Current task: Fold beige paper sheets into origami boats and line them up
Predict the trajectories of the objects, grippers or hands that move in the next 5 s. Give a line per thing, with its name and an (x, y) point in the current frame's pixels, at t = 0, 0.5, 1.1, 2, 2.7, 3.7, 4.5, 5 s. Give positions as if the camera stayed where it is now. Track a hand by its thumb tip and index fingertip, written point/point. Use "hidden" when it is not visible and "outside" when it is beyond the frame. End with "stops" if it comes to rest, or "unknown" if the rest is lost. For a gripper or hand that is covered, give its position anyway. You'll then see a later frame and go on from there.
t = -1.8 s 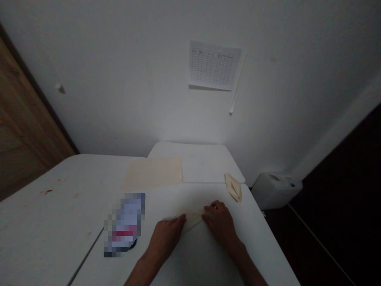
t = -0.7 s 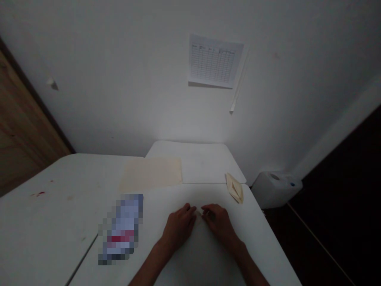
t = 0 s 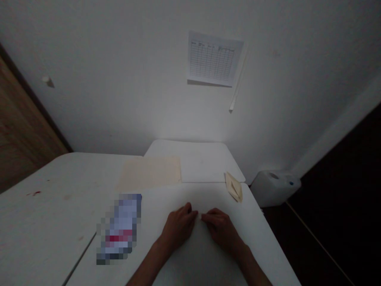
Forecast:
partly folded beige paper: (198, 217) (197, 217) (198, 219) (199, 219) (200, 218) (189, 214) (192, 203) (193, 204)
left hand: (193, 218)/(197, 215) (193, 219)/(196, 217) (193, 219)/(196, 217) (194, 220)/(199, 219) (192, 218)/(199, 214) (180, 218)/(183, 221) (182, 214)/(184, 206) (183, 217)/(187, 215)
right hand: (208, 221)/(200, 220) (203, 215)/(197, 214) (214, 220)/(206, 216) (213, 220)/(206, 216) (215, 224)/(206, 217) (208, 207)/(207, 200) (194, 209)/(193, 204) (193, 210)/(193, 208)

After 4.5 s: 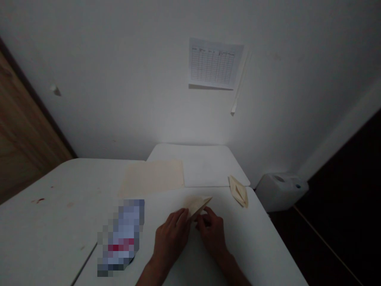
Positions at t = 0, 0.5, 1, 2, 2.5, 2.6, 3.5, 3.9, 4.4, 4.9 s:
partly folded beige paper: (196, 209) (197, 210) (193, 213) (190, 227) (191, 226) (192, 226) (192, 231) (190, 227) (190, 233) (192, 249)
left hand: (185, 221)/(188, 212) (187, 224)/(191, 222) (190, 221)/(186, 208) (185, 218)/(188, 207) (182, 228)/(189, 210) (180, 229)/(190, 211) (173, 235)/(192, 225) (186, 231)/(188, 216) (187, 220)/(185, 209) (193, 223)/(192, 229)
right hand: (198, 216)/(197, 210) (196, 216)/(197, 214) (197, 219)/(196, 211) (202, 217)/(197, 212) (206, 220)/(199, 215) (207, 220)/(199, 215) (206, 230)/(196, 224) (200, 227)/(196, 224) (200, 227)/(198, 214) (196, 226)/(195, 227)

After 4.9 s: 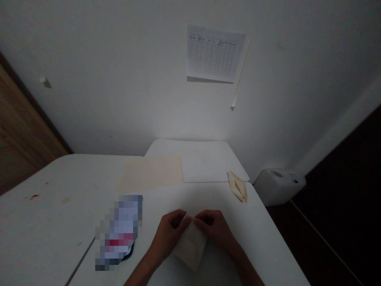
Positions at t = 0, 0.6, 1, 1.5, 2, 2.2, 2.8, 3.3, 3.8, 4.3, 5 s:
partly folded beige paper: (191, 243) (187, 239) (189, 235) (196, 231) (197, 230) (197, 230) (198, 230) (198, 226) (195, 226) (194, 228) (190, 228)
left hand: (192, 217)/(191, 223) (185, 213)/(184, 220) (183, 212)/(183, 209) (190, 231)/(197, 226) (190, 231)/(196, 217) (190, 231)/(196, 216) (190, 231)/(196, 217) (189, 230)/(196, 217) (190, 231)/(195, 220) (187, 232)/(191, 219) (182, 238)/(186, 227)
right hand: (195, 221)/(194, 222) (196, 218)/(195, 223) (198, 218)/(198, 223) (203, 214)/(202, 219) (201, 216)/(198, 217) (201, 216)/(196, 215) (214, 228)/(208, 225) (210, 218)/(206, 218) (198, 216)/(188, 209) stops

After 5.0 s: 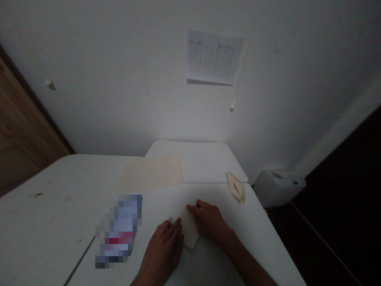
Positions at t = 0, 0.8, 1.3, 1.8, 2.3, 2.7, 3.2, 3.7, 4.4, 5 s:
left hand: (180, 238)/(184, 228) (171, 249)/(176, 237) (185, 234)/(193, 226) (186, 232)/(194, 227) (188, 240)/(194, 225) (187, 250)/(196, 230) (187, 250)/(194, 234) (179, 243)/(184, 231) (177, 238)/(182, 234) (172, 242)/(190, 230)
right hand: (195, 215)/(186, 207) (195, 217)/(186, 208) (195, 217)/(187, 207) (198, 218)/(195, 216) (210, 227)/(206, 226) (210, 230)/(203, 226) (204, 237)/(196, 232) (204, 236)/(199, 233) (204, 235)/(201, 237) (206, 235)/(198, 232)

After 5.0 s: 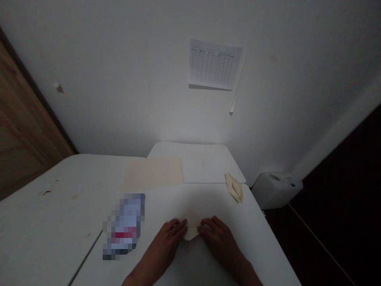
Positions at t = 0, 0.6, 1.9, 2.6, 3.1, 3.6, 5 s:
partly folded beige paper: (191, 230) (190, 230) (192, 216) stops
left hand: (173, 239)/(190, 228) (177, 234)/(184, 230) (181, 210)/(182, 208) (183, 208)/(183, 211) (183, 209)/(182, 210) (183, 211)/(181, 213) (181, 210)/(181, 214)
right hand: (205, 233)/(198, 230) (207, 233)/(201, 232) (205, 207)/(203, 202) (204, 207)/(203, 202) (203, 208)/(203, 211) stops

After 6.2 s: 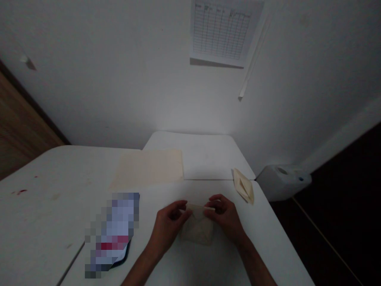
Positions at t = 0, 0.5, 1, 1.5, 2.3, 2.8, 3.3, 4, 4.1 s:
left hand: (190, 210)/(188, 203) (192, 212)/(192, 209) (190, 209)/(191, 213) (191, 210)/(190, 214) (184, 210)/(186, 213) (182, 211)/(182, 208) (181, 212)/(184, 214) stops
right hand: (206, 212)/(210, 202) (206, 208)/(209, 200) (207, 207)/(208, 200) (209, 204)/(209, 198) (201, 211)/(198, 210) (199, 210)/(197, 210) (199, 211)/(197, 214) (194, 221)/(197, 209) (194, 222)/(198, 210)

